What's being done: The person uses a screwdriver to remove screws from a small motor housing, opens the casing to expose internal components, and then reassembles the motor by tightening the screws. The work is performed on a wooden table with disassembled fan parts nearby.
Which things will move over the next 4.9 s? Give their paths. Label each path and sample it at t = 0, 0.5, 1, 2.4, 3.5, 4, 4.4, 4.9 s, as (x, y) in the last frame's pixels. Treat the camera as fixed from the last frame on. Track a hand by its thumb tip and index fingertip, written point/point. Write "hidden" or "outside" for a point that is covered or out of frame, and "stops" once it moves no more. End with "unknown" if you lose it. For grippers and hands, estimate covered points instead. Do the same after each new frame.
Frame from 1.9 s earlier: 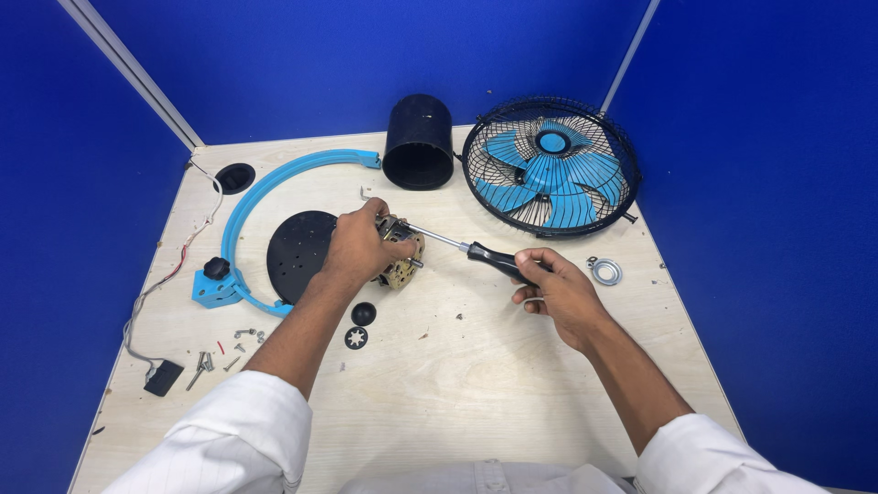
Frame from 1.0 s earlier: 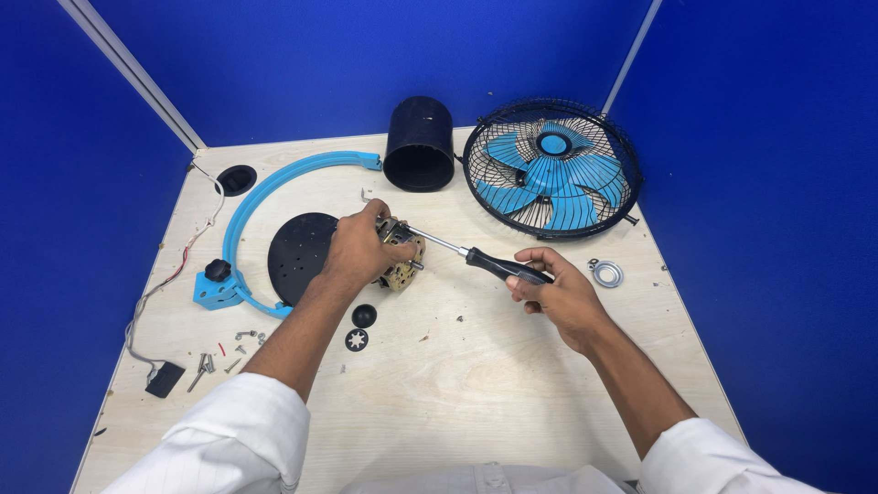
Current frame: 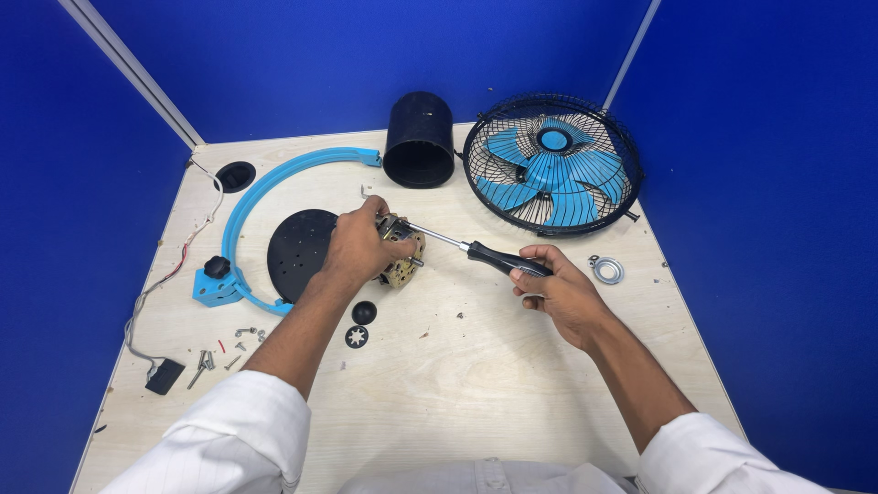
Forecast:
black-handled screwdriver: (481, 252) (481, 250) (483, 243) (474, 230) (477, 229) (475, 232) (476, 236) (473, 241)
left hand: (412, 250)/(383, 215) (412, 251)/(387, 219) (371, 208)/(383, 220) (368, 229)/(370, 229) (374, 229)/(377, 230) (374, 221)/(375, 221) (369, 216)/(377, 218) (370, 208)/(379, 219)
right hand: (511, 274)/(517, 259) (528, 242)/(514, 270) (525, 243)/(516, 248) (521, 211)/(513, 218) (516, 213)/(513, 223) (506, 247)/(508, 234) (500, 260)/(491, 244) (485, 251)/(478, 244)

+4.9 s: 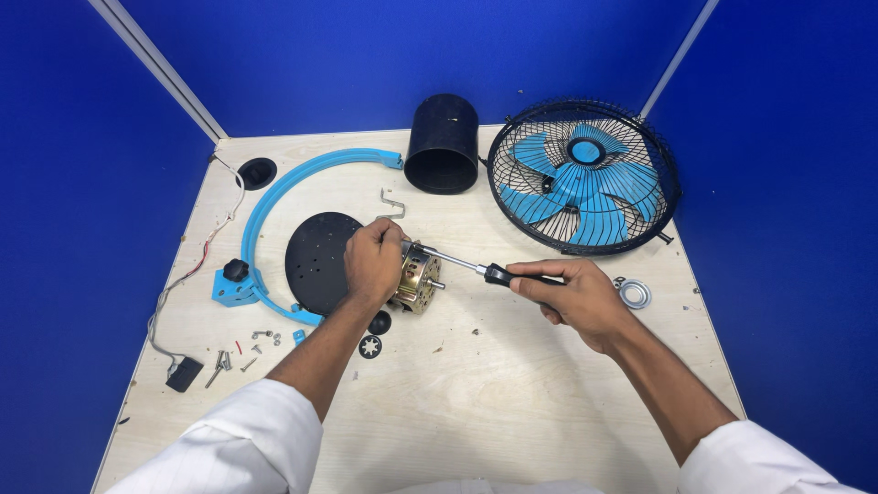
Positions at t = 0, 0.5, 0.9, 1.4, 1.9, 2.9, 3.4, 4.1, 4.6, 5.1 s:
black-handled screwdriver: (498, 274) (495, 277) (501, 291) (500, 293) (502, 295) (508, 315) (515, 320) (514, 324) (504, 322) (504, 322)
small metal fan motor: (410, 277) (411, 280) (412, 282) (414, 285) (414, 286) (414, 287) (413, 291) (409, 290) (424, 280) (430, 279)
left hand: (394, 231)/(402, 240) (395, 235)/(404, 245) (393, 238)/(404, 246) (395, 241)/(407, 250) (393, 242)/(404, 250) (398, 239)/(406, 248) (394, 246)/(405, 254) (439, 274)/(409, 259) (443, 278)/(420, 249) (453, 310)/(420, 256)
right hand: (511, 287)/(503, 277) (522, 296)/(522, 279) (523, 282)/(516, 282) (530, 305)/(532, 285) (527, 298)/(523, 291) (518, 308)/(514, 296) (524, 286)/(520, 301) (518, 315)/(525, 295) (533, 286)/(539, 281) (564, 288)/(555, 269)

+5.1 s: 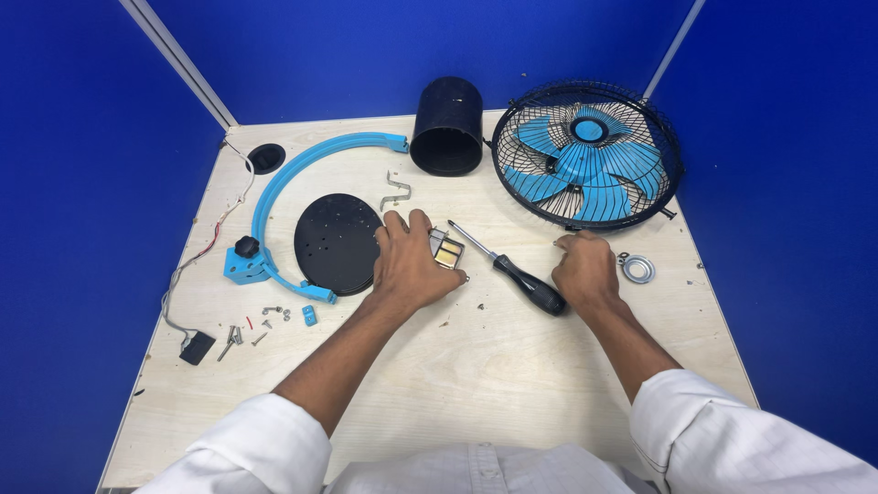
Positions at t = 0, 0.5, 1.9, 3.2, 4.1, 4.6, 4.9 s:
small metal fan motor: (435, 254) (435, 257) (448, 262) (441, 283) stops
left hand: (459, 284)/(425, 231) (461, 280)/(426, 232) (476, 251)/(474, 245) (464, 244)/(472, 235) (471, 244)/(471, 236) (468, 241)/(470, 235) (475, 242)/(474, 232)
right hand: (569, 262)/(559, 243) (559, 265)/(545, 247) (485, 237)/(484, 230) (483, 239)/(478, 232) stops

